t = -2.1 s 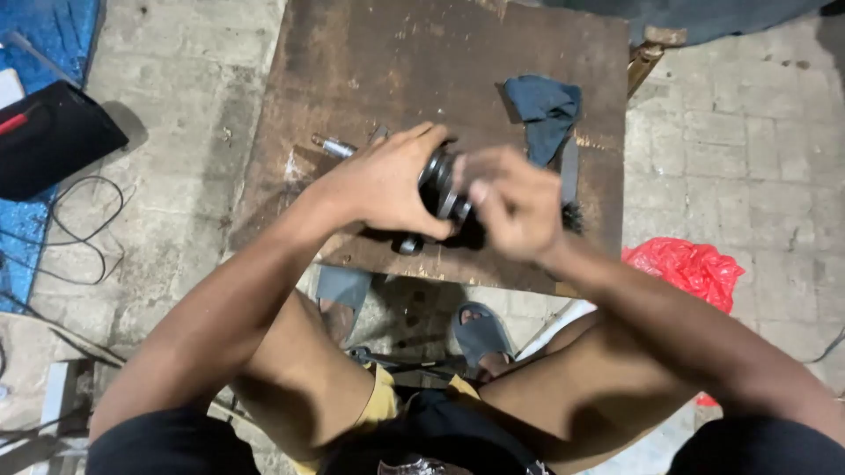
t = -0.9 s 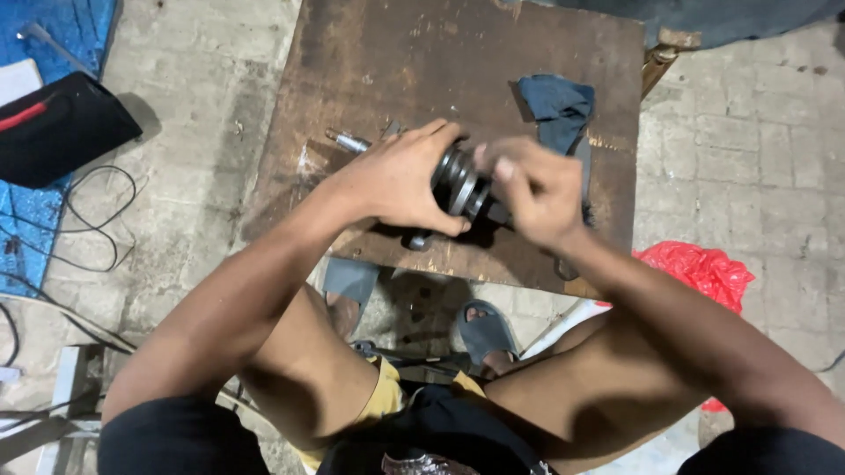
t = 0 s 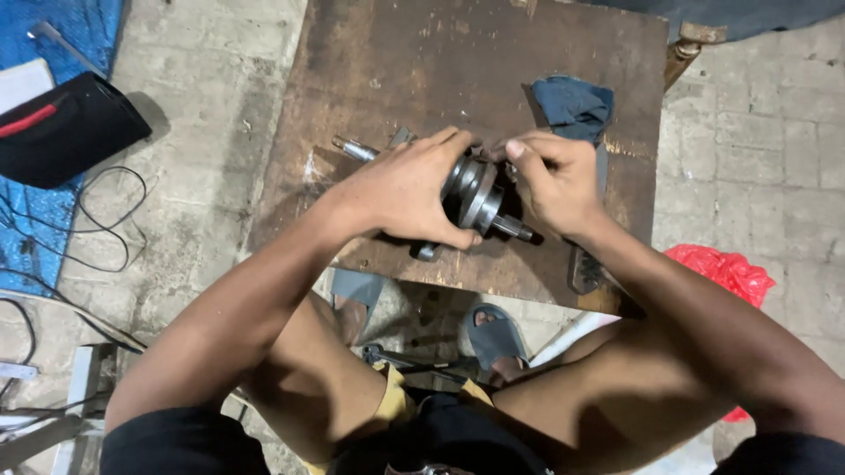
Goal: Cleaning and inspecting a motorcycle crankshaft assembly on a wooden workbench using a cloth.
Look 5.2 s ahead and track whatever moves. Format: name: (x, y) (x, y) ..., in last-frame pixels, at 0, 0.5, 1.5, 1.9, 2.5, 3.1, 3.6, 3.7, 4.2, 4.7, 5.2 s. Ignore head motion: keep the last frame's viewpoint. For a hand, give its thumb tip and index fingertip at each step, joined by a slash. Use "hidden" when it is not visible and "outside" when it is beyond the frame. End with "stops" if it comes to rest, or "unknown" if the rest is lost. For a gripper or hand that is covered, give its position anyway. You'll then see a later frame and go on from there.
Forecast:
steel crankshaft with connecting rod: (457, 189) (458, 189) (457, 196) (461, 195) (459, 194) (459, 195) (459, 195) (461, 198) stops
small brown piece of sandpaper: (491, 154) (497, 156) (497, 169) (493, 174) (488, 182) hidden hidden hidden (507, 169) (517, 179) (525, 185)
left hand: (471, 245)/(466, 158) (471, 249)/(467, 157) (471, 254)/(473, 161) (472, 249)/(471, 163) (464, 250)/(470, 162) (468, 247)/(469, 156) (476, 247)/(472, 156) (472, 250)/(471, 156) (477, 257)/(476, 161) (489, 262)/(500, 171) (495, 256)/(497, 178)
right hand: (511, 144)/(509, 175) (517, 148)/(518, 180) (509, 185)/(503, 213) (517, 189)/(519, 213) (486, 232)/(485, 246) (516, 182)/(516, 208) (522, 185)/(519, 205) (523, 180)/(525, 208) (515, 184)/(509, 165) (538, 187)/(526, 175) (536, 192)/(529, 186)

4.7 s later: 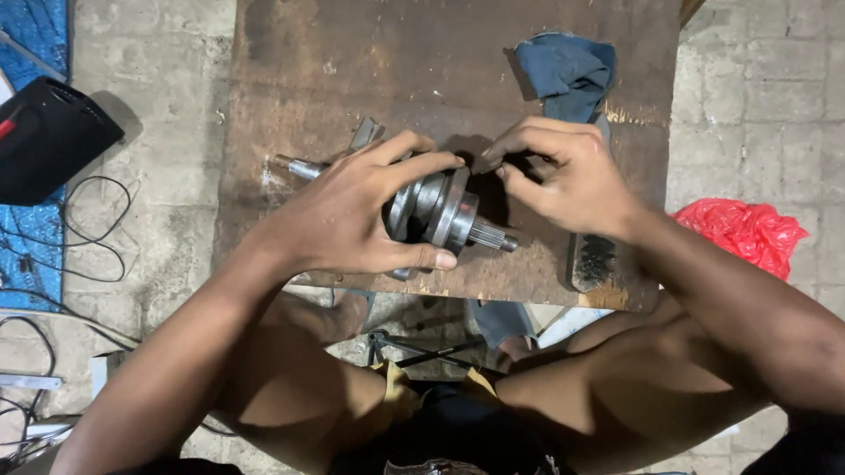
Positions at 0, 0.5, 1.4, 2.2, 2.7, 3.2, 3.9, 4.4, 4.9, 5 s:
steel crankshaft with connecting rod: (417, 206) (414, 205) (403, 206) (409, 231) stops
small brown piece of sandpaper: (483, 165) (495, 170) (495, 173) (471, 205) (460, 214) (447, 216) hidden hidden hidden hidden
left hand: (446, 270)/(457, 162) (452, 263)/(455, 170) (421, 237)/(445, 169) (424, 302)/(438, 179) (443, 297)/(432, 157) (441, 277)/(426, 148) (443, 274)/(422, 149) (443, 277)/(422, 152) (441, 277)/(419, 155) (448, 274)/(420, 159)
right hand: (507, 172)/(493, 160) (507, 177)/(499, 171) (503, 169)/(497, 140) (478, 220)/(481, 205) (469, 234)/(460, 214) (459, 248)/(447, 236) (475, 248)/(444, 230) (479, 219)/(441, 234) (479, 241)/(440, 244) (483, 203)/(448, 208)

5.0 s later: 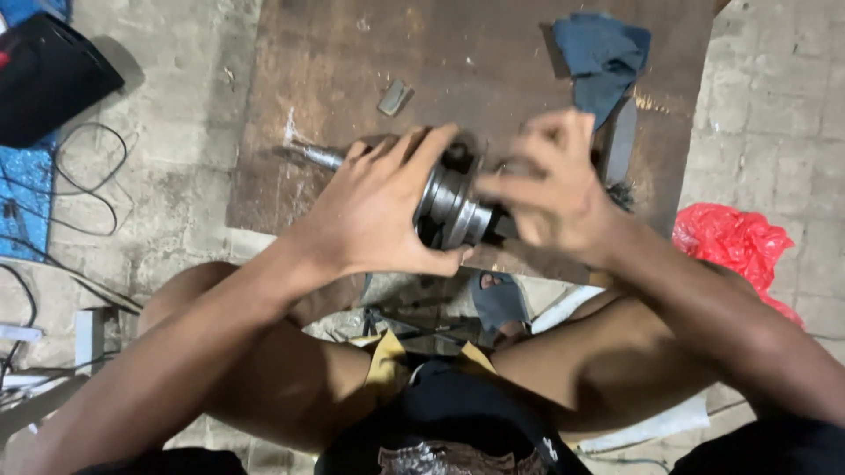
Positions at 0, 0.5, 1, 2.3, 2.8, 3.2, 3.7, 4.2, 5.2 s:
small brown piece of sandpaper: hidden hidden hidden (490, 153) (478, 171) (484, 164) stops
left hand: (467, 253)/(452, 128) (469, 254)/(453, 123) (470, 256)/(453, 118) (470, 258)/(451, 113) (465, 266)/(456, 116) (468, 252)/(452, 114) (467, 251)/(445, 114) (470, 248)/(448, 109) (459, 256)/(440, 101)
right hand: (510, 182)/(475, 183) (516, 196)/(487, 187) (523, 203)/(482, 186) (507, 172)/(494, 164) (504, 216)/(478, 198) (516, 198)/(492, 181) (511, 201)/(492, 176) (508, 209)/(490, 177) (495, 218)/(483, 192)

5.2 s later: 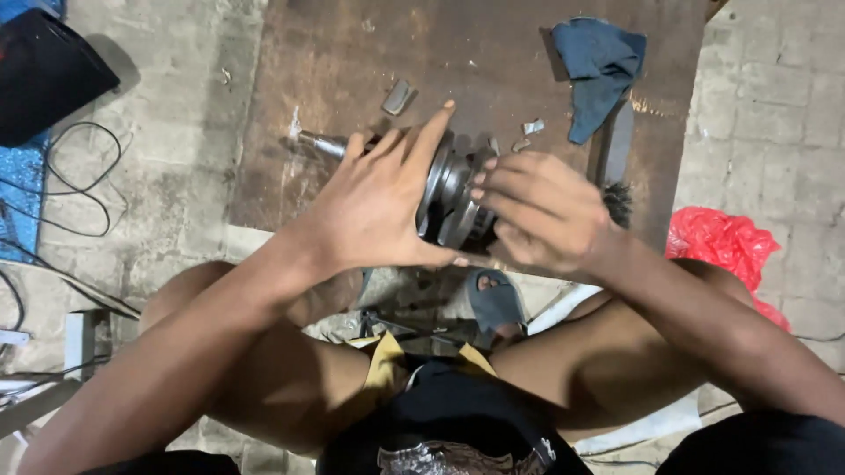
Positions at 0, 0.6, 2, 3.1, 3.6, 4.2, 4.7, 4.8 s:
steel crankshaft with connecting rod: (441, 186) (455, 165) (454, 177) (447, 171) (456, 162) (462, 157) stops
small brown piece of sandpaper: (486, 158) (498, 151) (482, 142) (458, 184) (464, 186) (464, 210) (464, 215) hidden
left hand: (456, 255)/(440, 103) (430, 243)/(443, 114) (442, 255)/(452, 132) (438, 244)/(457, 139) (437, 221)/(456, 134) (443, 214)/(455, 132) stops
right hand: (492, 216)/(481, 191) (513, 188)/(497, 171) (510, 153)/(497, 147) (478, 206)/(458, 191) (474, 202)/(475, 192) (469, 224)/(477, 210) (468, 229)/(464, 213) (470, 222)/(465, 210)

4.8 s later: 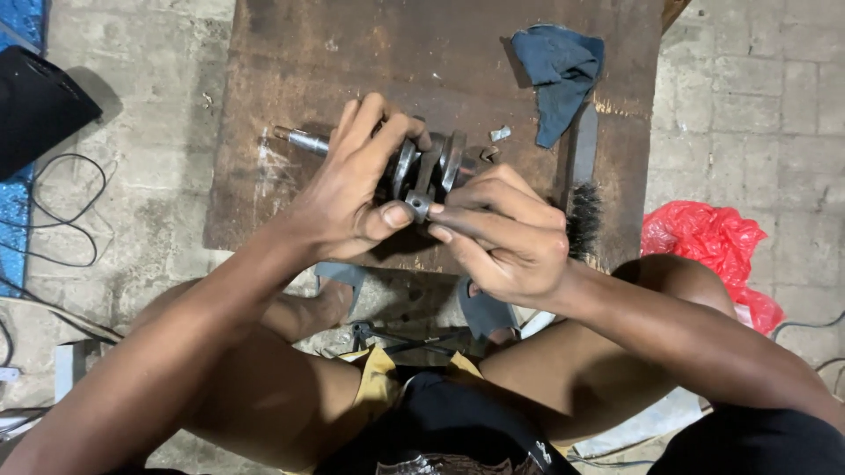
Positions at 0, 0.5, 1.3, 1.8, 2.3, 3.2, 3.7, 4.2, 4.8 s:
steel crankshaft with connecting rod: (425, 164) (424, 161) (408, 165) (421, 163) (415, 180) (419, 170) (417, 162) (419, 152) (421, 145)
small brown piece of sandpaper: hidden hidden hidden (439, 171) (441, 145) (453, 181) (435, 185) hidden hidden
left hand: (411, 215)/(421, 142) (418, 223)/(425, 140) (415, 217)/(418, 138) (419, 185)/(409, 140) (401, 169)/(404, 149) (392, 214)/(401, 163) (390, 206)/(396, 164) (397, 197)/(401, 183) (395, 211)/(396, 218)
right hand: (441, 227)/(434, 216) (431, 243)/(414, 216) (455, 230)/(420, 196) (446, 192)/(443, 173) (447, 160)/(445, 154) (466, 217)/(446, 183) (449, 194)/(445, 179) (441, 199)/(442, 204) (440, 212)/(420, 224)

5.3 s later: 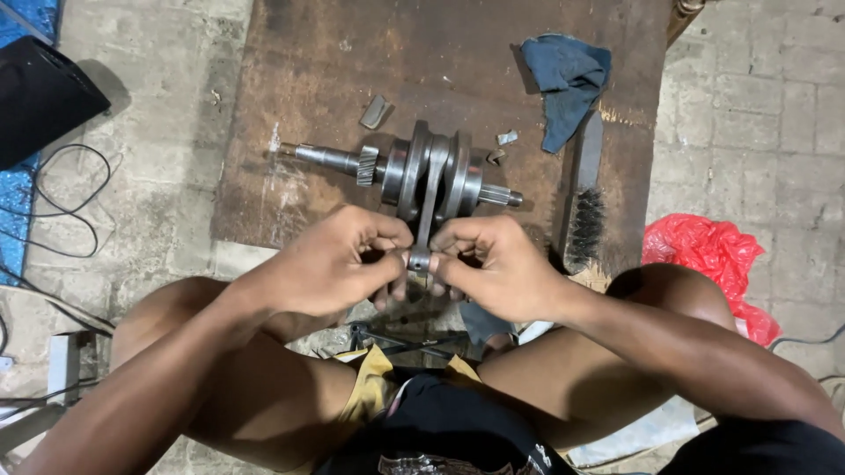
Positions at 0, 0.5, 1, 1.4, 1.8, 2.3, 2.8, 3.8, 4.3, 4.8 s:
left hand: (403, 264)/(423, 272) (418, 268)/(428, 286) (414, 278)/(422, 293) (410, 281)/(423, 292) (397, 282)/(410, 301) (413, 281)/(424, 295) (407, 287)/(418, 304) (397, 275)/(406, 290) (400, 276)/(406, 290) (399, 273)/(409, 281)
right hand: (439, 262)/(427, 266) (456, 268)/(450, 269) (456, 275)/(446, 279) (448, 273)/(432, 277) (443, 280)/(438, 283) (448, 274)/(439, 279) (444, 275)/(435, 277) (448, 271)/(441, 274) (446, 276)/(442, 273) (445, 274)/(440, 256)

